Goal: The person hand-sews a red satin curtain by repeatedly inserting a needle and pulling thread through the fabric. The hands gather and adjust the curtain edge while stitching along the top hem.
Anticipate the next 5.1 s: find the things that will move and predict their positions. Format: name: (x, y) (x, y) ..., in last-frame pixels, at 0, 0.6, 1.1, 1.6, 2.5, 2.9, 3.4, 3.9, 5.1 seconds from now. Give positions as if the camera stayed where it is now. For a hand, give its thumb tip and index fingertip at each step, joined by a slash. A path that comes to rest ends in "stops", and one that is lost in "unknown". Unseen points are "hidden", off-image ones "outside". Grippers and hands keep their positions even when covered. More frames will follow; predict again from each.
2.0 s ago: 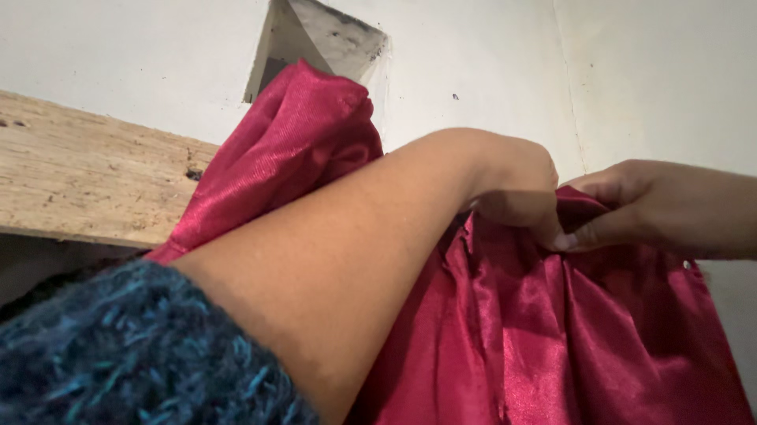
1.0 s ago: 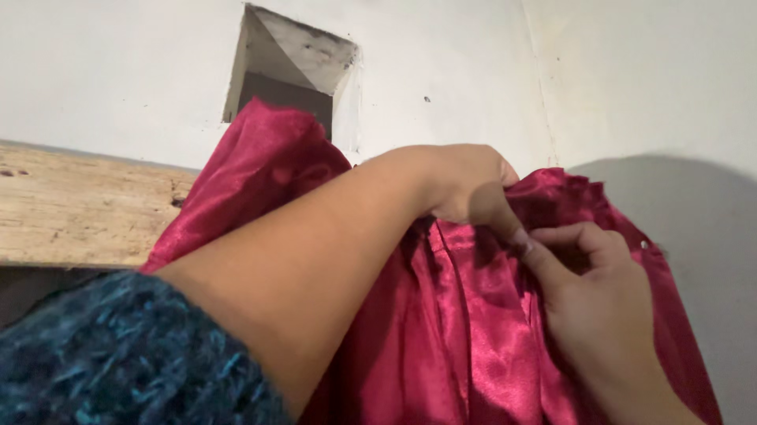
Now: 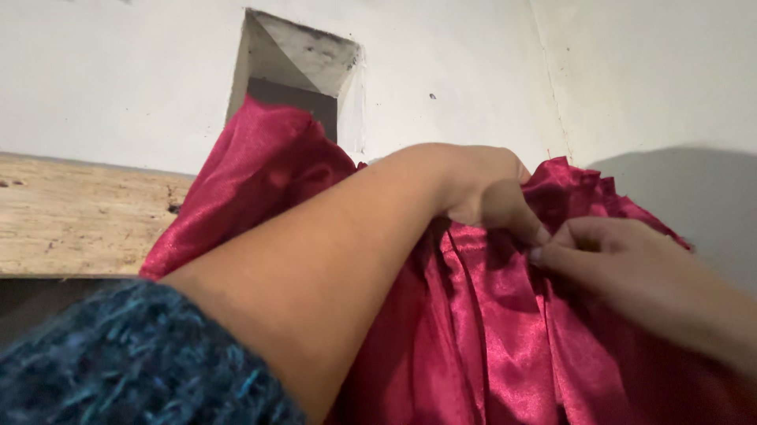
left hand: (541, 249)/(524, 238) (531, 241)/(538, 217) (533, 235)/(524, 239) (551, 227)/(539, 231) (549, 251)/(516, 236) (543, 251)/(531, 234) (553, 257)/(524, 237) (538, 248)/(532, 229) (525, 226)/(500, 228)
right hand: (542, 253)/(568, 276) (552, 241)/(561, 262) (544, 247)/(567, 256) (551, 230)/(553, 215) (556, 225)/(541, 212) (547, 224)/(532, 210) (544, 238)/(536, 229) (545, 227)/(539, 219) (545, 237)/(557, 263)

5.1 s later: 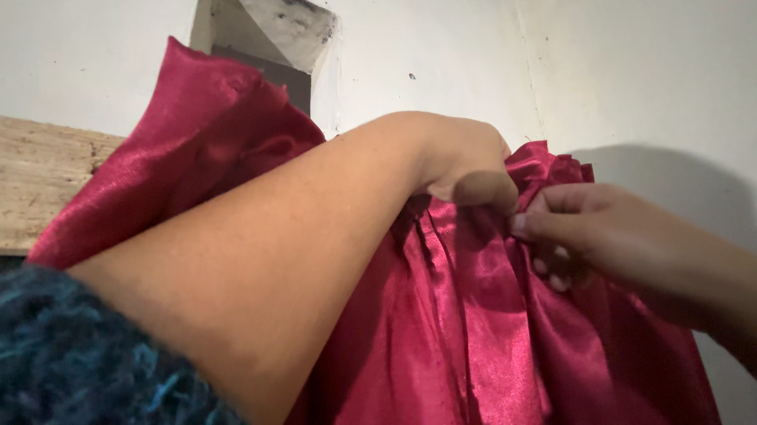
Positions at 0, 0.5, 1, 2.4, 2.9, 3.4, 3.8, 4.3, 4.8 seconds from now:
left hand: (503, 210)/(478, 212) (507, 220)/(480, 222) (537, 160)/(495, 168) (516, 201)/(484, 192) (516, 205)/(475, 189) (521, 205)/(490, 189) (505, 218)/(472, 202) (523, 216)/(491, 204) (516, 206)/(490, 200)
right hand: (523, 224)/(533, 250) (525, 219)/(531, 241) (518, 229)/(548, 253) (515, 215)/(534, 253) (526, 207)/(540, 236) (537, 216)/(553, 247) (571, 211)/(584, 229) (571, 204)/(575, 210) (575, 206)/(574, 197)

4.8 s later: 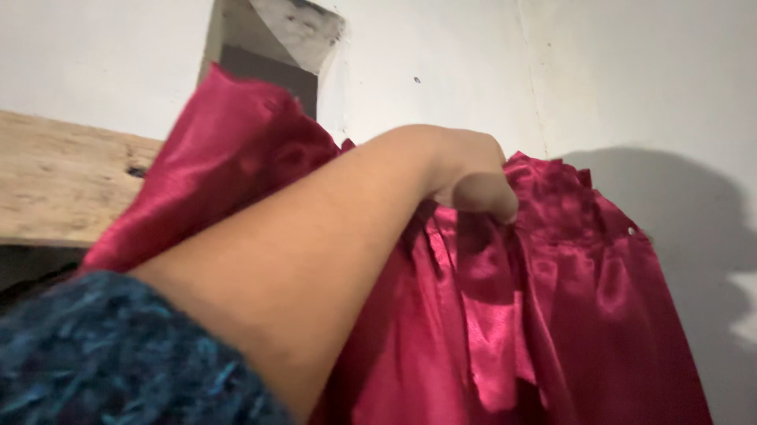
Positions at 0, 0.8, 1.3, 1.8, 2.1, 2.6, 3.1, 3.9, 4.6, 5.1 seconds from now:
left hand: (503, 217)/(480, 210) (527, 213)/(512, 209) (518, 222)/(507, 211) (527, 228)/(490, 213) (517, 225)/(484, 196) (515, 211)/(495, 204) (505, 217)/(495, 202) (517, 201)/(500, 196) (512, 190)/(502, 200) (509, 190)/(504, 199)
right hand: (560, 216)/(559, 207) (538, 214)/(529, 204) (538, 220)/(533, 208) (531, 217)/(531, 206) (525, 211)/(527, 192) (532, 202)/(528, 199) (526, 209)/(529, 207) (525, 206)/(532, 194) (516, 208)/(531, 212) (514, 212)/(529, 228)

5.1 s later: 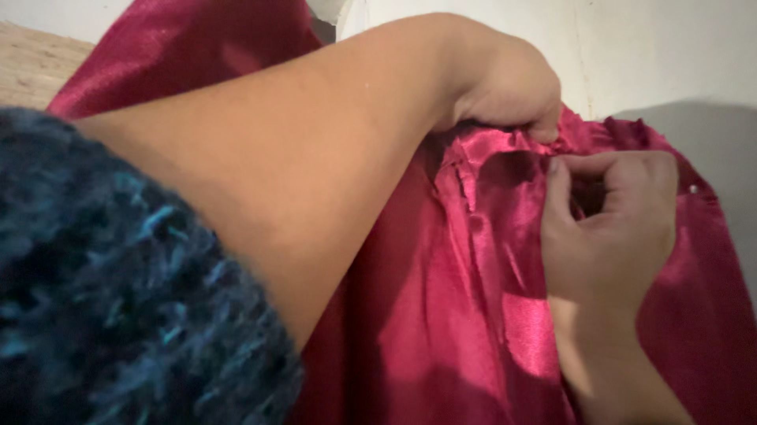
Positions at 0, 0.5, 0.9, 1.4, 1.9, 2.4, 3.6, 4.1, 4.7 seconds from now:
left hand: (553, 136)/(543, 149) (543, 138)/(526, 148) (532, 152)/(498, 145) (538, 152)/(511, 140) (543, 146)/(515, 141) (551, 166)/(522, 147) (554, 176)/(515, 147) (546, 167)/(523, 154) (540, 161)/(510, 161)
right hand: (554, 163)/(572, 182) (561, 159)/(579, 176) (554, 168)/(568, 165) (557, 171)/(565, 168) (569, 166)/(581, 172) (555, 189)/(569, 174) (564, 163)/(564, 167) (579, 161)/(562, 149) (566, 159)/(565, 169)

